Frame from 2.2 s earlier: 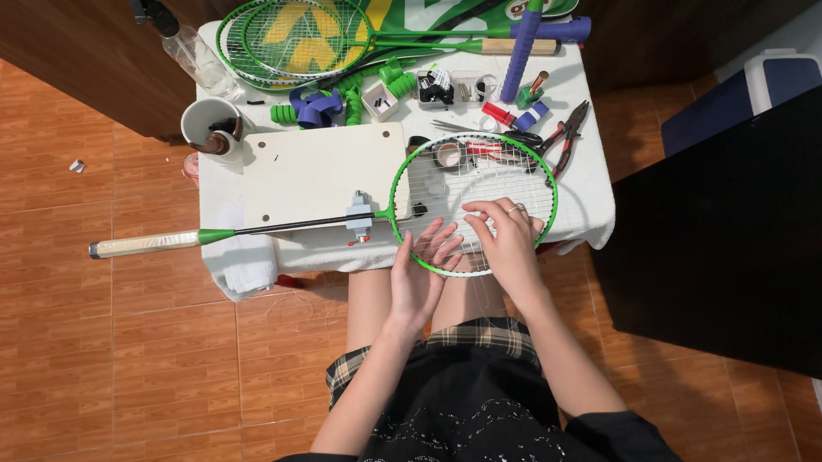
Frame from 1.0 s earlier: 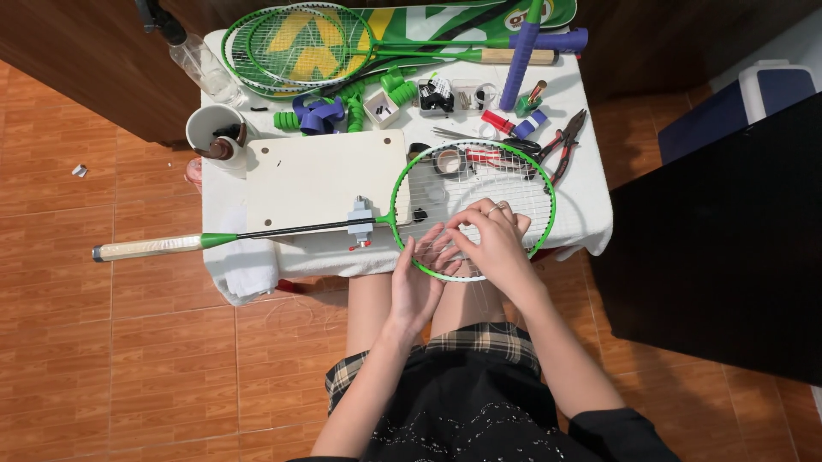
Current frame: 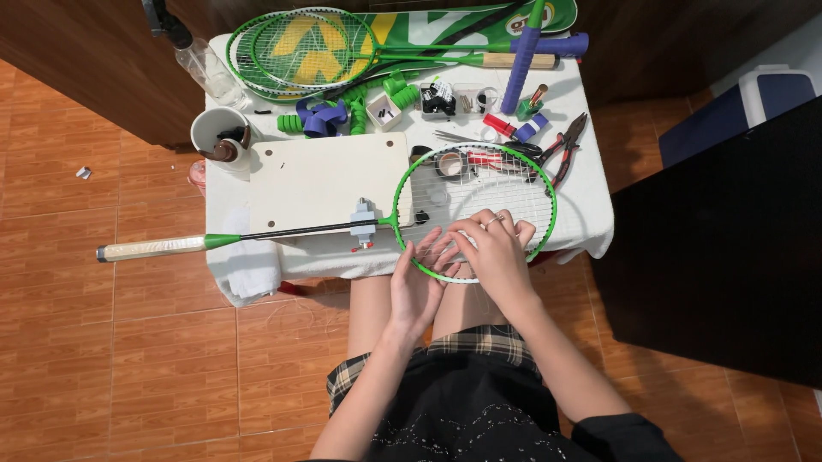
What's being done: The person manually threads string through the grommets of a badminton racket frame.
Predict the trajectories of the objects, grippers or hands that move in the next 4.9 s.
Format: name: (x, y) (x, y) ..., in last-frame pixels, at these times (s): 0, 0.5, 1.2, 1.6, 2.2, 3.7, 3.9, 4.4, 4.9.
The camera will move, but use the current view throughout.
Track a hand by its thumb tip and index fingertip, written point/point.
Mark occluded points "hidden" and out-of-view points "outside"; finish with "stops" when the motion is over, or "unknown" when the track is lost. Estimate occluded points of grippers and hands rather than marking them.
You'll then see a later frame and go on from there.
thin white racket string: (453, 239) (453, 238) (452, 232) (450, 232) (445, 231) (449, 226) (446, 223) (452, 204) (456, 204)
left hand: (408, 242)/(439, 229) (414, 241)/(446, 228) (409, 233)/(438, 220) (413, 237)/(438, 221) (419, 233)/(442, 217) (419, 225)/(440, 203) (420, 223)/(443, 206) (418, 225)/(450, 212) (411, 240)/(444, 229)
right hand: (452, 237)/(451, 232) (460, 235)/(455, 228) (450, 220)/(458, 210) (451, 228)/(449, 222) (443, 222)/(442, 215) (458, 212)/(458, 208) (445, 213)/(444, 207) (455, 185)/(461, 183) (453, 194)/(463, 181)

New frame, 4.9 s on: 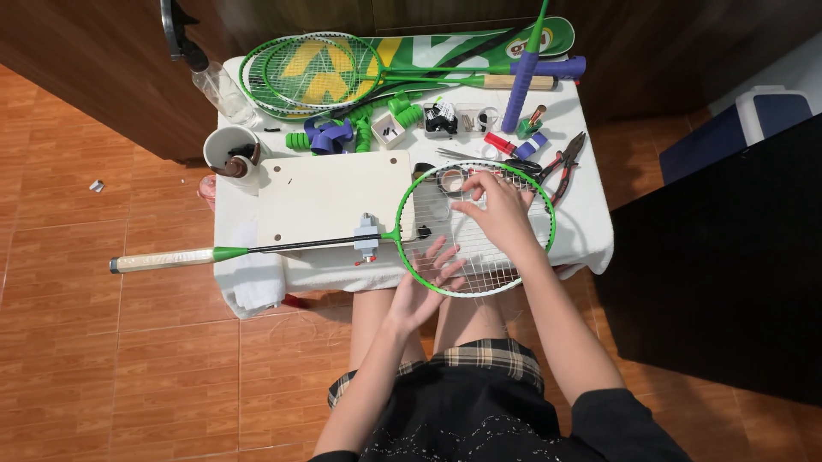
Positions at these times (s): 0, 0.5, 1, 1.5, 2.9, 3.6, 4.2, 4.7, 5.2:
thin white racket string: (456, 216) (448, 224) (446, 224) (441, 216) (440, 211) (441, 208) (443, 202) (456, 176) (454, 182)
left hand: (412, 251)/(444, 240) (409, 230)/(442, 215) (399, 230)/(434, 211) (402, 226)/(442, 216) (407, 219)/(443, 207) (407, 216)/(437, 199) (409, 209)/(437, 190) (408, 204)/(445, 190) (411, 201)/(449, 185)
right hand: (453, 206)/(463, 193) (446, 220)/(450, 214) (455, 225)/(448, 218) (438, 215)/(440, 210) (437, 207)/(439, 204) (438, 200)/(443, 195) (446, 191)/(444, 187) (459, 156)/(459, 158) (460, 173)/(456, 169)

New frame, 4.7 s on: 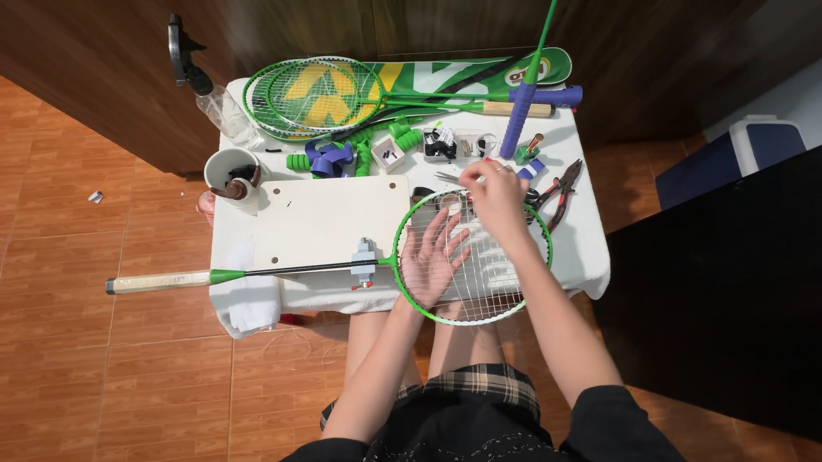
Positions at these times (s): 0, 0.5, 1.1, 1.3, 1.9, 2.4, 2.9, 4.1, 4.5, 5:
left hand: (408, 225)/(446, 211) (411, 222)/(449, 206) (418, 221)/(458, 205) (419, 217)/(458, 201) (423, 218)/(454, 199) (427, 215)/(456, 196) (429, 214)/(456, 195) (430, 214)/(456, 196) (430, 214)/(457, 195) (421, 228)/(455, 214)
right hand: (461, 179)/(461, 181) (461, 196)/(457, 192) (464, 208)/(471, 206) (466, 206)/(473, 208) (465, 203)/(466, 201) (464, 204)/(466, 201) (464, 205)/(465, 203) (463, 204)/(470, 208) (464, 204)/(470, 206) (461, 197)/(466, 173)

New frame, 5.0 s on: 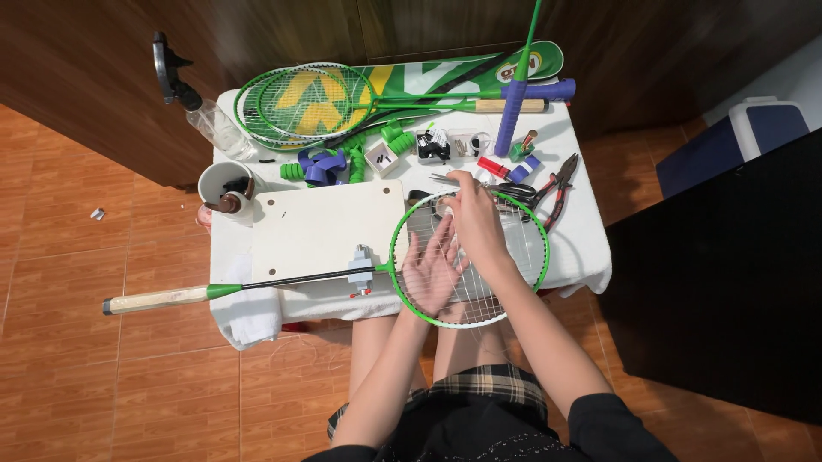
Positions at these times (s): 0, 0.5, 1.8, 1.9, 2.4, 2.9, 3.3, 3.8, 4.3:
thin white racket string: (447, 203) (438, 205) (621, 123) (610, 145) (441, 194) (458, 187) (614, 154) (437, 188) (463, 170)
left hand: (412, 233)/(446, 218) (389, 319)/(422, 307) (350, 260)/(337, 276) (356, 254)/(342, 258) (399, 231)/(388, 243) (393, 228)/(384, 240) stops
right hand: (450, 201)/(453, 176) (443, 194)/(444, 188) (774, 38)/(761, 42) (705, 46)/(697, 40) (447, 181)/(440, 178) (472, 168)/(472, 169) (765, 136)/(779, 137) (445, 174)/(433, 165) (487, 154)/(490, 159)

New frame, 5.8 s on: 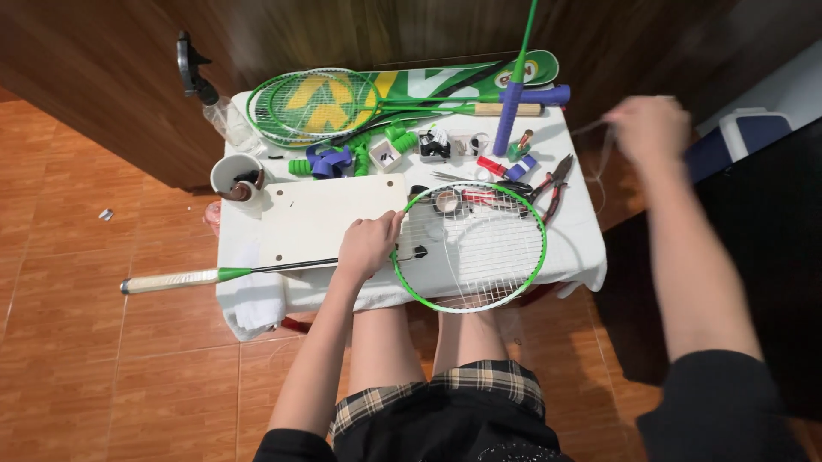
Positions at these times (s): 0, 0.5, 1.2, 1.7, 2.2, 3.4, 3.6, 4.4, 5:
thin white racket string: (572, 133) (602, 198) (443, 185) (609, 219) (463, 181) (487, 189) (447, 189) (439, 188) (586, 184)
right hand: (609, 114)/(618, 119) (709, 110)/(710, 102) (447, 182)/(448, 183) (678, 146)/(674, 150) (483, 161)/(477, 153) (534, 133)/(536, 115) (459, 178)/(454, 169) (450, 181)/(441, 178) (661, 127)/(660, 129)

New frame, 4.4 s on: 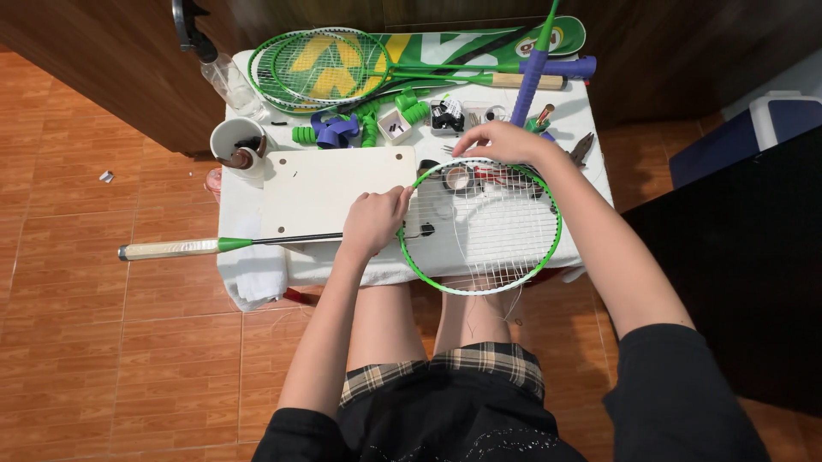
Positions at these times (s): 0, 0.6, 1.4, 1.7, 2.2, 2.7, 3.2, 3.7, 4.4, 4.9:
thin white racket string: (453, 164) (609, 166) (465, 156) (557, 121) (573, 159) (470, 161) (482, 147) (482, 140) (451, 149) (447, 156)
left hand: (410, 191)/(400, 207) (408, 190)/(399, 205) (409, 192)/(398, 207) (410, 193)/(399, 209) (410, 191)/(398, 207) (410, 193)/(399, 208) (408, 195)/(398, 209) (472, 134)/(474, 151) (443, 126)/(445, 134) (441, 147)/(445, 144)
right hand: (465, 157)/(455, 153) (699, 105)/(698, 108) (470, 153)/(469, 150) (603, 90)/(605, 100) (703, 104)/(730, 93) (476, 155)/(472, 157) (493, 139)/(494, 136) (503, 133)/(508, 117) (519, 168)/(514, 186) (528, 190)/(525, 177)

